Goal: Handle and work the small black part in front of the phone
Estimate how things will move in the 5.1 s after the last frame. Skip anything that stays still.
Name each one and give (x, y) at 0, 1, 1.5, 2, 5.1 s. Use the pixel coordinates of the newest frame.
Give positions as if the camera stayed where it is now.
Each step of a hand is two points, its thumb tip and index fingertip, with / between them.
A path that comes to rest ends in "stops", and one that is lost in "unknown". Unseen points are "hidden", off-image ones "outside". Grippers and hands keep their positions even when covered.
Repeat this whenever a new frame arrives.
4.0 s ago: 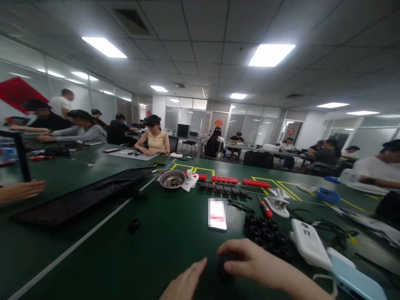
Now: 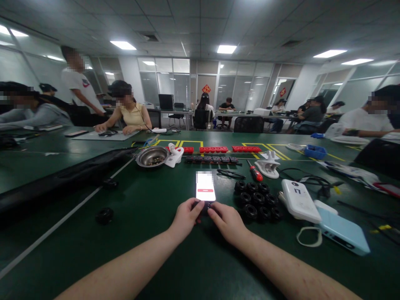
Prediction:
left hand: (204, 201)/(205, 206) (205, 201)/(206, 207) (203, 200)/(206, 206) (204, 200)/(206, 205) (210, 207)/(209, 210)
right hand: (208, 211)/(208, 212) (208, 216)/(208, 202) (209, 216)/(207, 200) (209, 212)/(208, 204) unknown

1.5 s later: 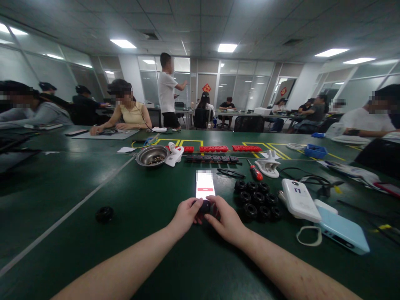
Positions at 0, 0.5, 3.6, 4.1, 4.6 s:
small black wheel-shaped part: (204, 207) (204, 206) (209, 211) stops
left hand: (203, 199)/(206, 205) (203, 199)/(206, 204) (210, 206)/(209, 209) stops

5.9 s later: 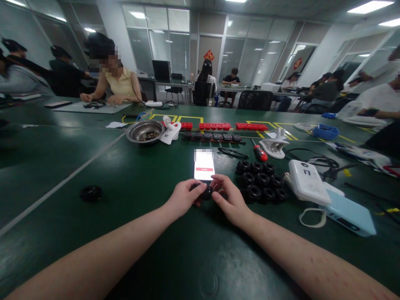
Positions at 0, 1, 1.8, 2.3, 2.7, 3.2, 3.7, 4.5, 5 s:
right hand: (212, 194)/(211, 182) (208, 192)/(214, 202) (205, 199)/(211, 196) (207, 193)/(213, 201) (203, 201)/(210, 195) (204, 201)/(209, 194) (205, 198)/(211, 200) (203, 202)/(207, 192) (205, 197)/(211, 198)

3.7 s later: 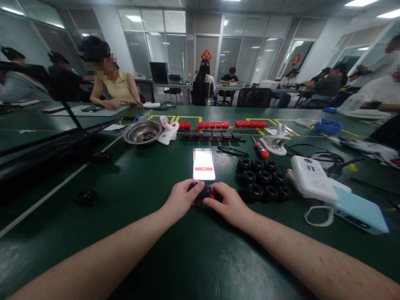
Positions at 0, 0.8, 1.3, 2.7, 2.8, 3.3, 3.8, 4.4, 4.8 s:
right hand: (204, 198)/(211, 200) (203, 202)/(206, 192) (204, 198)/(211, 198) (202, 201)/(207, 195) (203, 203)/(206, 192) (204, 195)/(212, 202) (207, 194)/(212, 203) (206, 192)/(212, 202) (203, 204)/(209, 193)

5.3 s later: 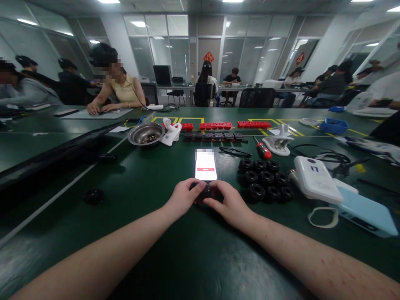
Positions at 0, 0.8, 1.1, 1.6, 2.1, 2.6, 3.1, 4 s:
right hand: (205, 199)/(208, 194) (207, 195)/(207, 194) (209, 190)/(215, 203) (210, 189)/(211, 198) (205, 199)/(209, 195) (209, 191)/(213, 201) (208, 192)/(213, 199) (204, 199)/(213, 198)

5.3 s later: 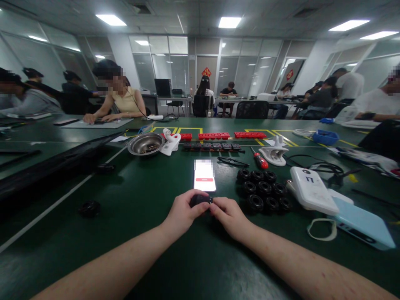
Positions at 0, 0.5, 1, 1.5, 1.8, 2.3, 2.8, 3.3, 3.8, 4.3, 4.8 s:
left hand: (209, 202)/(207, 196) (203, 191)/(202, 190) (207, 197)/(206, 196) (210, 201)/(208, 198) (207, 196)/(206, 195) (207, 197)/(206, 196) stops
right hand: (208, 203)/(216, 216) (210, 201)/(211, 212) (205, 211)/(210, 202) (209, 201)/(216, 212) (206, 206)/(209, 201) (208, 204)/(211, 208) (206, 204)/(213, 211) (206, 213)/(207, 204) (207, 205)/(212, 208) (205, 210)/(208, 198) (205, 213)/(209, 203)

